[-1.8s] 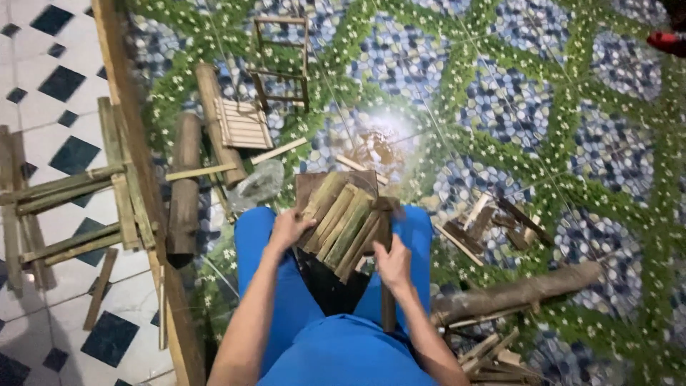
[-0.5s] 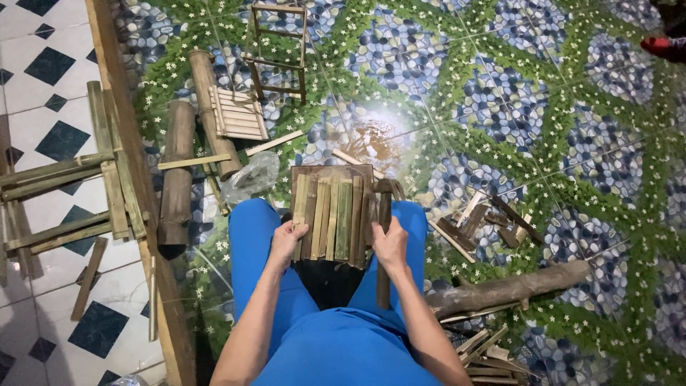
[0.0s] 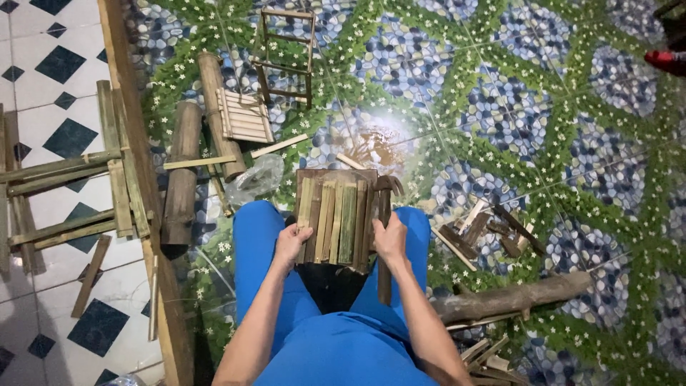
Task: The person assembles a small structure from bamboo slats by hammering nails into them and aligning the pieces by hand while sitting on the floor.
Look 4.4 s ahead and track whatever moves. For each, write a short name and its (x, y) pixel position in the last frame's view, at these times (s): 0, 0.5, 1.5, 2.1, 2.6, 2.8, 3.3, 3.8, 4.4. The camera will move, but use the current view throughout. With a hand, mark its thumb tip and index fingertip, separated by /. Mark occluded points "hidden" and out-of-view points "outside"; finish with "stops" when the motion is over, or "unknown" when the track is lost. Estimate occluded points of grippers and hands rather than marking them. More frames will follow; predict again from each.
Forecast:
green and brown bamboo slat panel: (334, 222) (331, 222) (330, 218) (332, 218) (332, 222) (331, 220) (333, 223) (334, 222) (320, 210)
claw hammer with wooden handle: (384, 233) (373, 228) (346, 229) (331, 225) (367, 253) (373, 255) (380, 230) (383, 249) (385, 254)
left hand: (311, 229)/(308, 230) (311, 229)/(308, 230) (318, 234)/(312, 231) (315, 234)/(312, 228) (318, 234)/(311, 231) (319, 233)/(312, 230) (319, 234)/(312, 231) (324, 239)/(317, 231) (329, 235)/(313, 228)
right hand: (379, 222)/(382, 219) (365, 221)/(373, 216) (331, 223)/(337, 214) (321, 222)/(325, 223) (352, 246)/(362, 236) (356, 251)/(366, 239) (371, 222)/(381, 216) (376, 238)/(376, 244) (376, 245)/(377, 251)

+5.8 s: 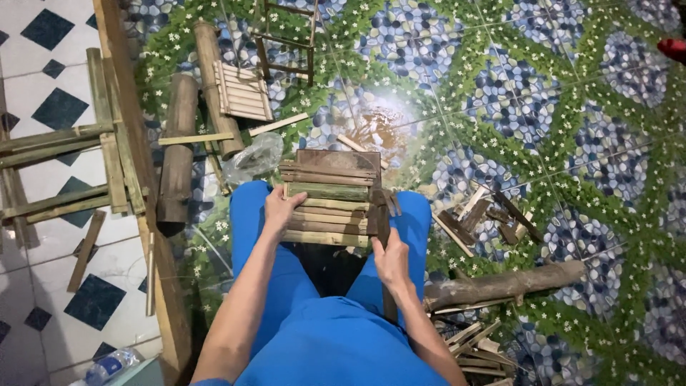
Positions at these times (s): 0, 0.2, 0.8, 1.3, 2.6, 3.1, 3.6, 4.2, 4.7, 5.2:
green and brown bamboo slat panel: (327, 204) (327, 203) (326, 207) (334, 203) (342, 183) (345, 182) (347, 184) (346, 185) (323, 196) (325, 204)
claw hammer with wooden handle: (385, 246) (385, 248) (385, 248) (398, 254) (399, 227) (401, 227) (400, 223) (406, 207) (384, 207) (379, 210)
left hand: (305, 195)/(294, 189) (307, 196)/(298, 189) (303, 198)/(293, 191) (314, 199)/(303, 194) (326, 180)/(314, 169) (329, 176)/(319, 166) (332, 178)/(322, 168) (323, 183)/(314, 173) (298, 196)/(286, 182) (282, 196)/(284, 194)
right hand: (376, 237)/(379, 236) (373, 243)/(377, 239) (375, 243)/(381, 238) (388, 242)/(391, 249) (391, 219)/(395, 219) (393, 216)/(398, 216) (395, 211)/(398, 212) (396, 195)/(401, 191) (368, 195)/(379, 189) (364, 201)/(375, 195)

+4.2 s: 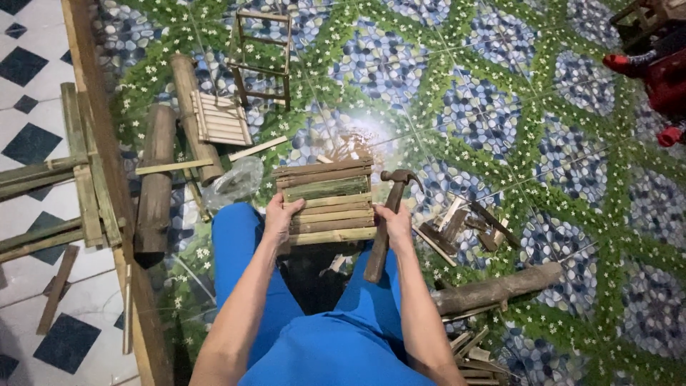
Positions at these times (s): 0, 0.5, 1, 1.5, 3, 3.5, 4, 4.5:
green and brown bamboo slat panel: (326, 202) (304, 212) (307, 221) (305, 226) (313, 225) (325, 220) (307, 214) (306, 214)
claw hammer with wooden handle: (386, 219) (364, 220) (360, 223) (358, 229) (382, 215) (338, 181) (322, 215) (333, 226)
left hand: (304, 200)/(294, 192) (280, 214)/(266, 201) (263, 216)/(265, 214) (245, 196)/(253, 204) (293, 219)/(291, 218) (330, 242)/(327, 246) (312, 250)/(320, 257) (289, 224)/(266, 212)
right hand: (375, 208)/(379, 204) (348, 210)/(358, 202) (345, 215)/(355, 209) (344, 221)/(354, 214) (363, 218)/(369, 198) (332, 191)/(332, 177) (315, 211)/(322, 198) (324, 225)/(334, 206)

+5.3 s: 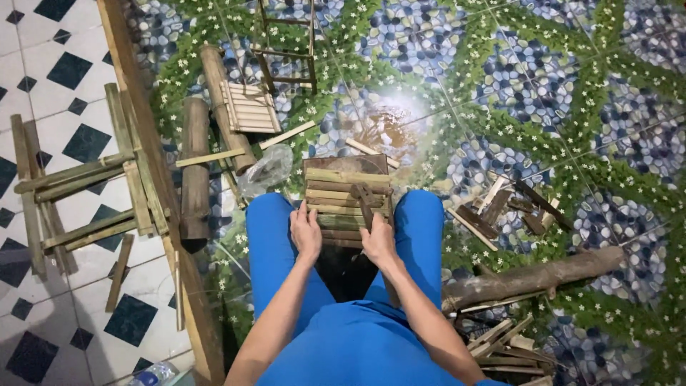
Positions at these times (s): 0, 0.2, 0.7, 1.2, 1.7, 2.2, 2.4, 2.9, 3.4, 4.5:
green and brown bamboo slat panel: (345, 207) (345, 207) (328, 203) (323, 198) (320, 197) (322, 201) (328, 205) (332, 204) stops
claw hammer with wooden handle: (374, 236) (375, 237) (381, 241) (387, 249) (389, 248) (382, 251) (379, 250) (376, 249) (376, 252) (368, 253)
left hand: (314, 211)/(305, 201) (314, 211)/(305, 202) (302, 211)/(295, 203) (301, 209)/(294, 211) (306, 205)/(293, 206) (309, 211)/(290, 212) (314, 211)/(293, 210) (316, 212)/(296, 210) (308, 219)/(293, 209) (315, 221)/(302, 214)
right hand: (359, 231)/(367, 228) (360, 234)/(371, 225) (370, 234)/(378, 225) (377, 238)/(382, 238) (385, 241)/(387, 233) (372, 239)/(384, 225) (367, 238)/(373, 240) (362, 238)/(370, 238) (362, 239)/(379, 226) (352, 242)/(361, 247)

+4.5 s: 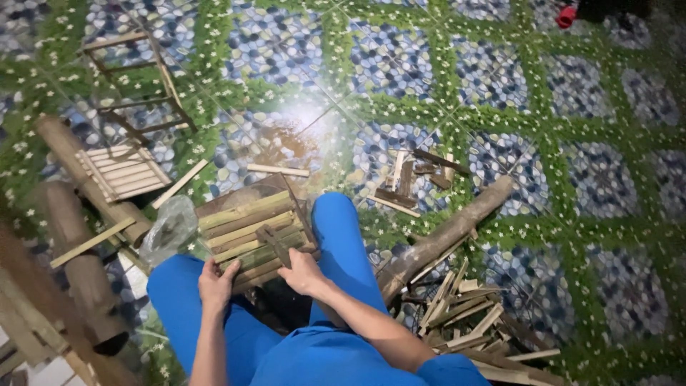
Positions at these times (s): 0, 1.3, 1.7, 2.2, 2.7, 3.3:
green and brown bamboo slat panel: (253, 238) (260, 236) (264, 233) (266, 232) stops
claw hammer with wooden handle: (298, 271) (305, 260) (315, 252) (313, 256) (315, 247) (314, 246)
left hand: (236, 262)/(221, 260) (239, 259)/(220, 254) (232, 249)/(224, 250) (234, 248)/(226, 249) (236, 249)/(228, 250) (240, 250)/(232, 251)
right hand: (278, 268)/(289, 269) (291, 256)/(295, 258) (301, 244)/(304, 245) (299, 248)/(302, 249) (303, 239)/(305, 241) (302, 237)/(304, 236)

